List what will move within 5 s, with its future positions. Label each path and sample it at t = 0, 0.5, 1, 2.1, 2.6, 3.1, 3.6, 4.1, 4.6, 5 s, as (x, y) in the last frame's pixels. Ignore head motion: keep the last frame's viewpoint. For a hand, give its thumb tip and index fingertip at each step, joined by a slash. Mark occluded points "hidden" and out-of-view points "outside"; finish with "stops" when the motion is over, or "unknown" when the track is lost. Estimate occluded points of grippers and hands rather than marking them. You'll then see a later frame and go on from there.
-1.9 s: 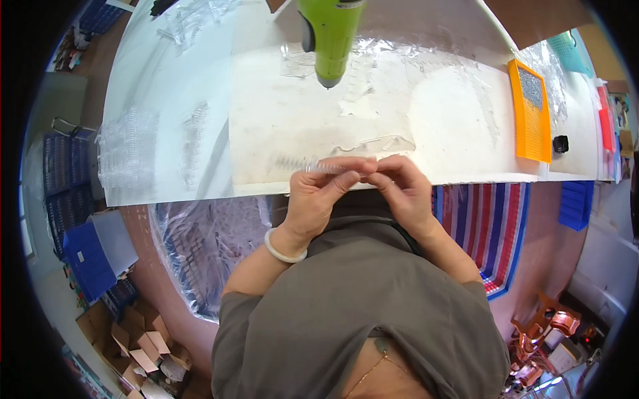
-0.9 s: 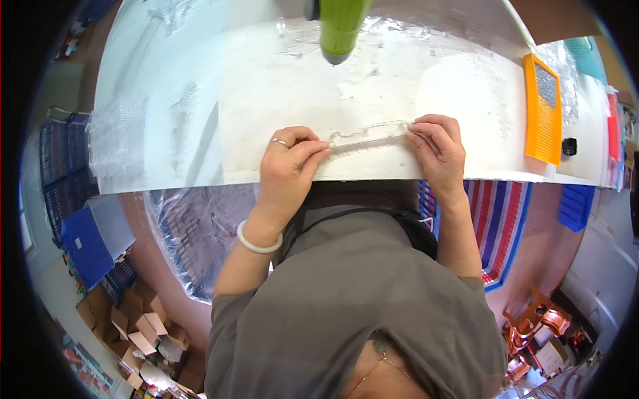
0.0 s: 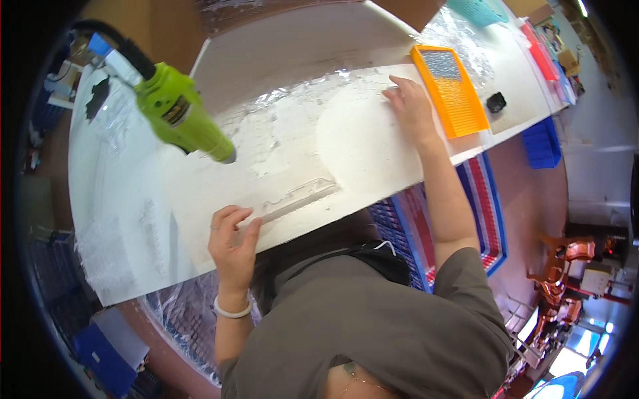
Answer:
clear plastic comb strip: (295, 204) (276, 211) (276, 211) (276, 211) (276, 211) (279, 207) (280, 219) (276, 220) (270, 229) (256, 231)
clear plastic contoured half: (294, 197) (278, 204) (278, 204) (278, 204) (278, 204) (280, 204) (282, 215) (278, 217) (273, 225) (259, 227)
clear plastic toothed half: (381, 80) (360, 219) (292, 199) (297, 195) (294, 196) (296, 198) (297, 203) (299, 209) (299, 216) (290, 218)
left hand: (258, 223)/(250, 214) (316, 241)/(315, 212) (260, 224)/(260, 214) (266, 211)/(267, 200) (262, 214)/(264, 202) (269, 216)/(266, 202) (276, 218)/(268, 201) (280, 221)/(272, 208) (299, 223)/(291, 208) (279, 230)/(271, 215)
right hand: (389, 92)/(394, 85) (377, 179)/(376, 173) (330, 194)/(328, 191) (326, 174)/(330, 174) (322, 176)/(329, 176) (322, 176)/(328, 172) (324, 188)/(327, 175) (334, 199)/(322, 187) (314, 215)/(306, 204) (309, 215)/(302, 202)

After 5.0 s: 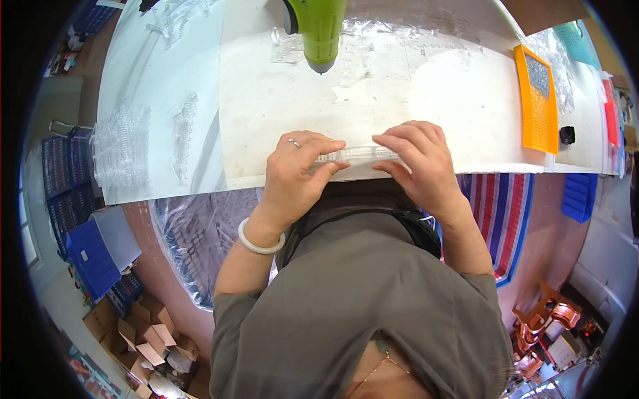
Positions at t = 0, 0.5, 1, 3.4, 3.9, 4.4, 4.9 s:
left hand: (340, 165)/(340, 146) (343, 166)/(342, 145) (313, 167)/(309, 146) (183, 126)/(175, 127) (184, 135)/(163, 127) (176, 379)/(151, 378) unknown
right hand: (380, 161)/(381, 145) (378, 164)/(379, 151) (376, 169)/(377, 156) (376, 148)/(375, 123) (369, 147)/(368, 126) (374, 147)/(372, 128) (370, 144)/(365, 128)

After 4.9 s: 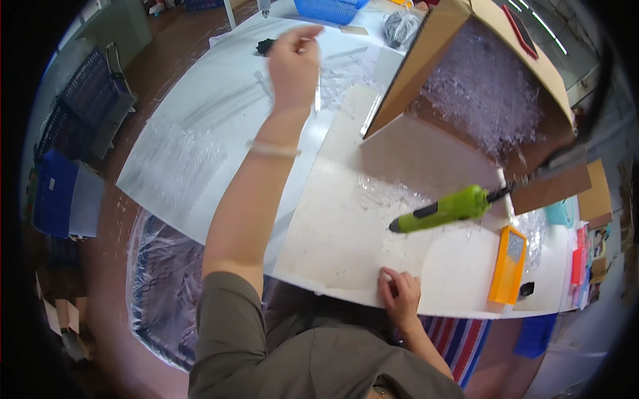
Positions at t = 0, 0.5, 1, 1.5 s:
long clear plastic strip: hidden (368, 66) (355, 109) (327, 170)
left hand: (319, 47)/(324, 35) (376, 92)/(384, 86) (347, 100)/(360, 103) (287, 153)/(287, 149)
right hand: (384, 281)/(387, 270) (384, 284)/(387, 277) (381, 282)/(383, 273) (440, 253)/(445, 245)

